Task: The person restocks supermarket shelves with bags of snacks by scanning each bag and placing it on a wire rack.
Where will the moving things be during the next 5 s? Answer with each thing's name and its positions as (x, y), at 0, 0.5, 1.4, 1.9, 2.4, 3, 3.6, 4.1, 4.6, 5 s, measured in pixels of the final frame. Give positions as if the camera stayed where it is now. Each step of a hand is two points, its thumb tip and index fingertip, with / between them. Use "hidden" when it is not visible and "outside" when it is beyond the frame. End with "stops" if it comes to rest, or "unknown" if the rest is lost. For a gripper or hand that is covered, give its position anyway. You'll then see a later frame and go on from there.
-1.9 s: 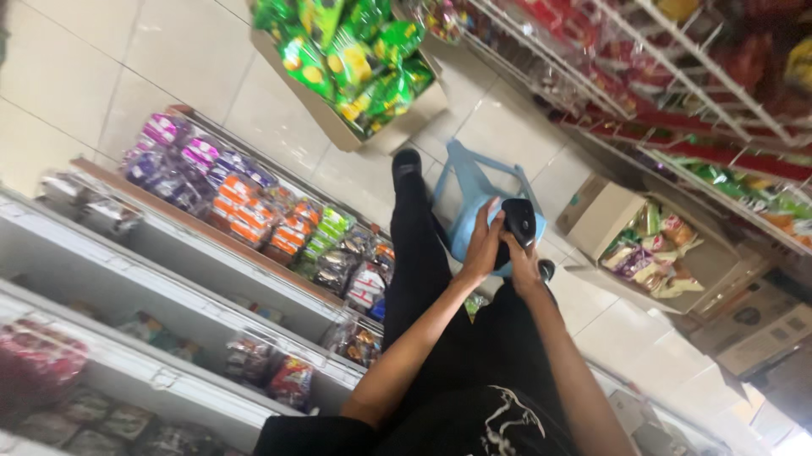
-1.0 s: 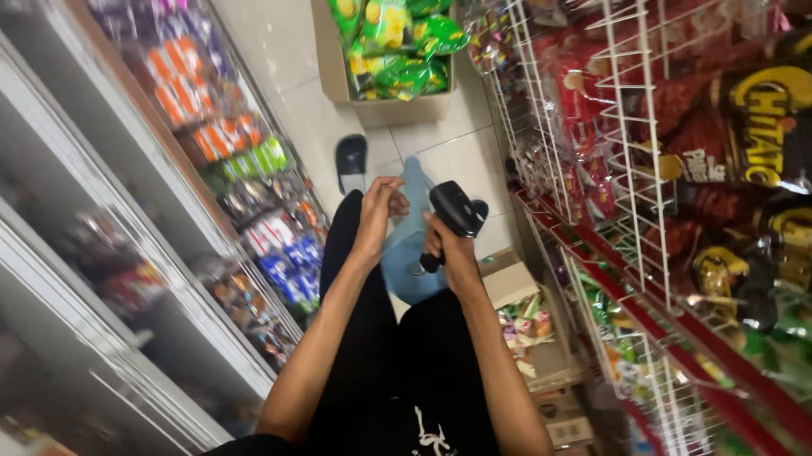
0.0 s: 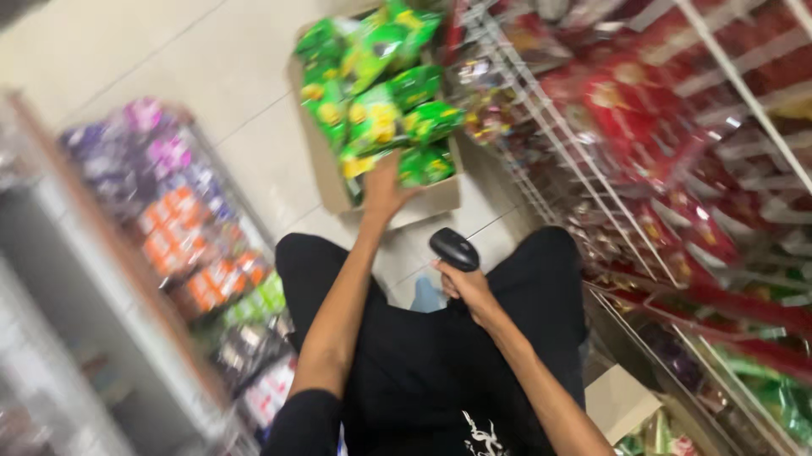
black handheld barcode scanner: (454, 250) (548, 283) outside outside outside outside (697, 436) (677, 433) (675, 430) outside
green Chitato Lite chip bag: (421, 165) (471, 120) outside (682, 403) (694, 397) (697, 373) (691, 323) (687, 321) (691, 325) (703, 353)
left hand: (425, 189)/(401, 144) (488, 145)/(461, 114) outside outside outside outside/(800, 422) (706, 405)/(760, 380) (702, 401)/(753, 377) (704, 405)/(758, 386) (694, 430)/(744, 405)
right hand: (432, 259)/(443, 272) (516, 291)/(519, 297) outside outside outside (763, 440)/(782, 438) (674, 423)/(670, 432) (654, 418)/(651, 428) (653, 415)/(649, 425) (694, 447)/(700, 451)

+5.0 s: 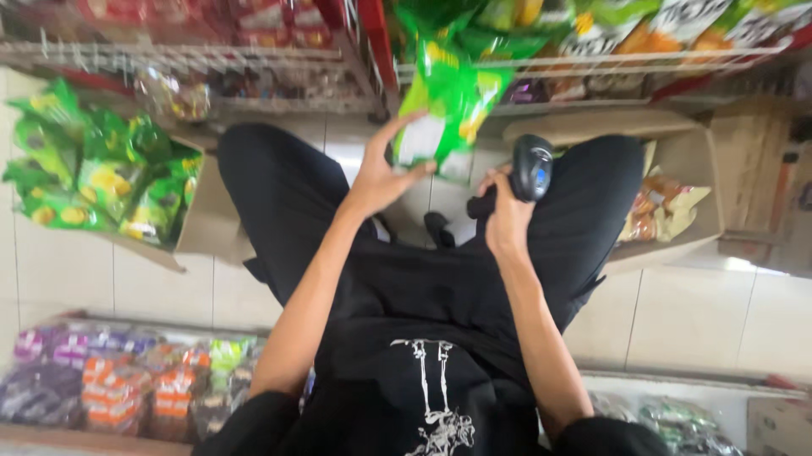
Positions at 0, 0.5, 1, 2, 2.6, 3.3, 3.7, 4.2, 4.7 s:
black handheld barcode scanner: (532, 167) (651, 144) (719, 170) (649, 166) outside outside outside outside outside
green Chitato Lite chip bag: (447, 108) (562, 166) (635, 145) (553, 169) outside outside outside outside outside
left hand: (432, 171)/(421, 116) (508, 195)/(530, 150) outside outside outside outside outside outside outside
right hand: (492, 177)/(498, 175) (598, 180)/(593, 122) (677, 174)/(674, 129) (594, 180)/(619, 128) outside outside outside outside outside

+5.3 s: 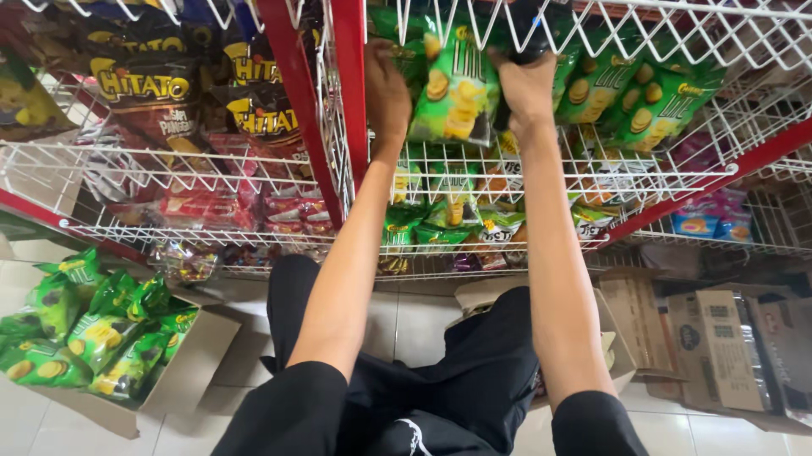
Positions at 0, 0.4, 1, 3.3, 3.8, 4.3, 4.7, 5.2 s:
black handheld barcode scanner: (529, 30) (480, 61) (441, 61) (474, 77) (483, 89) (379, 301) outside (251, 429)
green Chitato Lite chip bag: (457, 89) (436, 96) (482, 86) (461, 91) hidden hidden hidden hidden
open cardboard box of green chip bags: (112, 342) (112, 342) (112, 342) (112, 342) (112, 342) (112, 342) (84, 425) (163, 437)
left hand: (389, 63)/(390, 49) (396, 55)/(395, 29) (411, 80)/(395, 34) unknown
right hand: (489, 56)/(507, 47) (449, 79)/(466, 68) (426, 74)/(445, 52) (485, 97)/(490, 87) (488, 95)/(498, 82) (354, 296)/(367, 271) outside outside/(251, 451)

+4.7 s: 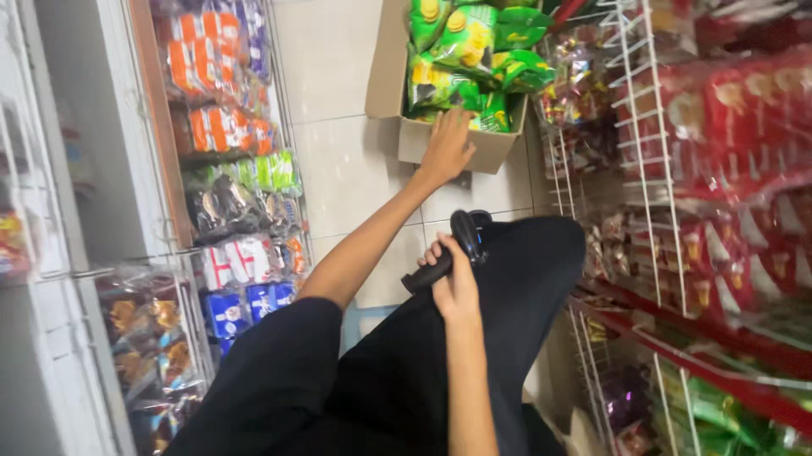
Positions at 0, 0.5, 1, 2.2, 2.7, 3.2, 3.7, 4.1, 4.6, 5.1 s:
black handheld barcode scanner: (467, 237) (488, 257) (504, 254) outside outside outside outside outside outside outside
green Chitato Lite chip bag: (441, 89) (441, 89) (400, 227) outside outside outside outside outside outside outside
open cardboard box of green chip bags: (463, 82) (454, 157) (426, 186) (651, 396) stops
left hand: (473, 138)/(463, 111) (446, 227)/(445, 207) (426, 237)/(419, 223) outside outside outside outside outside outside outside
right hand: (441, 235)/(442, 238) (459, 257)/(466, 261) (470, 248)/(479, 253) outside outside outside outside outside outside outside

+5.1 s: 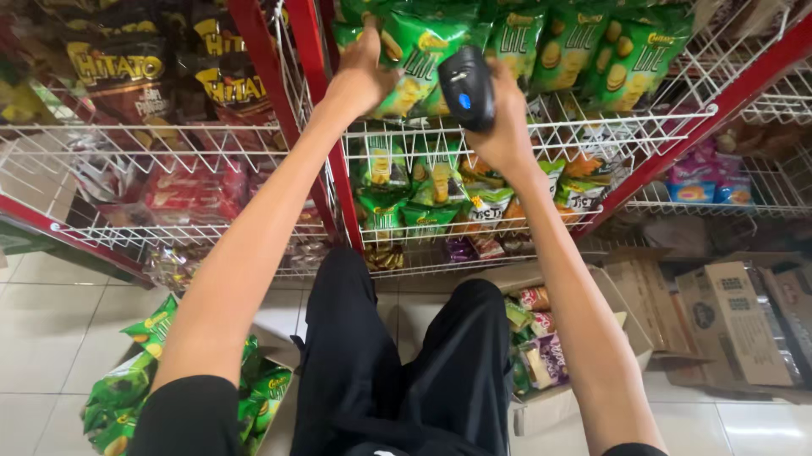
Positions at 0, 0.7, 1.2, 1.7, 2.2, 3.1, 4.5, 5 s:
black handheld barcode scanner: (467, 89) (445, 73) (461, 58) (460, 62) (462, 63) (384, 293) (312, 379) (481, 305)
green Chitato Lite chip bag: (416, 63) (375, 83) (375, 70) (371, 68) (374, 58) hidden hidden hidden
green Chitato Lite chip bag: (294, 360) (294, 360) (294, 360) (294, 360) (294, 360) (294, 360) (147, 415) (379, 304)
left hand: (397, 75)/(385, 25) (364, 102)/(372, 34) (391, 100)/(395, 21) (375, 68)/(394, 19) (366, 71)/(408, 21) (243, 361)/(219, 351) (186, 428)/(158, 422) (344, 319)/(323, 284)
right hand: (462, 115)/(461, 76) (461, 94)/(456, 75) (468, 86)/(471, 70) (476, 88)/(474, 72) (474, 91)/(468, 73) (350, 307)/(357, 318) (289, 406)/(290, 389) (427, 330)/(457, 301)

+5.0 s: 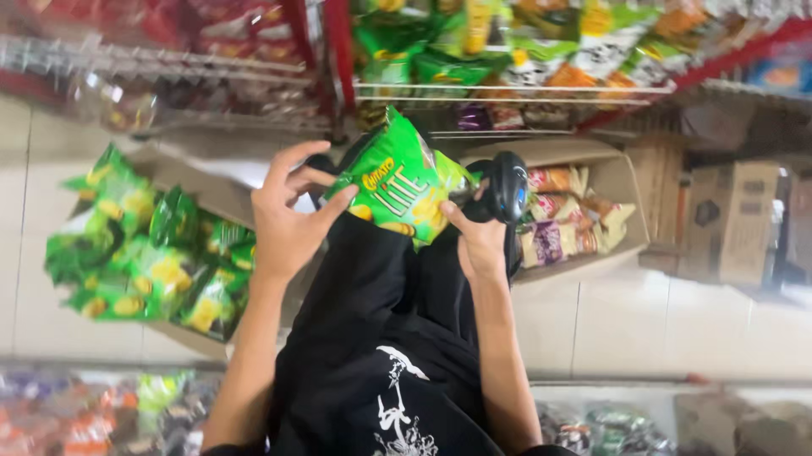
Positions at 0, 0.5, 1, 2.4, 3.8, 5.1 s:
black handheld barcode scanner: (506, 186) (591, 245) (607, 278) (604, 289) (529, 300) (587, 279)
green Chitato Lite chip bag: (400, 180) (490, 222) (510, 249) (505, 251) (463, 177) (468, 215)
left hand: (351, 189)/(325, 144) (432, 206)/(415, 187) (467, 220)/(457, 181) (456, 204)/(444, 193) (454, 206)/(451, 185) (471, 274)/(460, 232)
right hand: (440, 207)/(478, 177) (512, 254)/(543, 226) (525, 284)/(556, 257) (522, 289)/(560, 264) (500, 306)/(507, 322) (530, 275)/(552, 280)

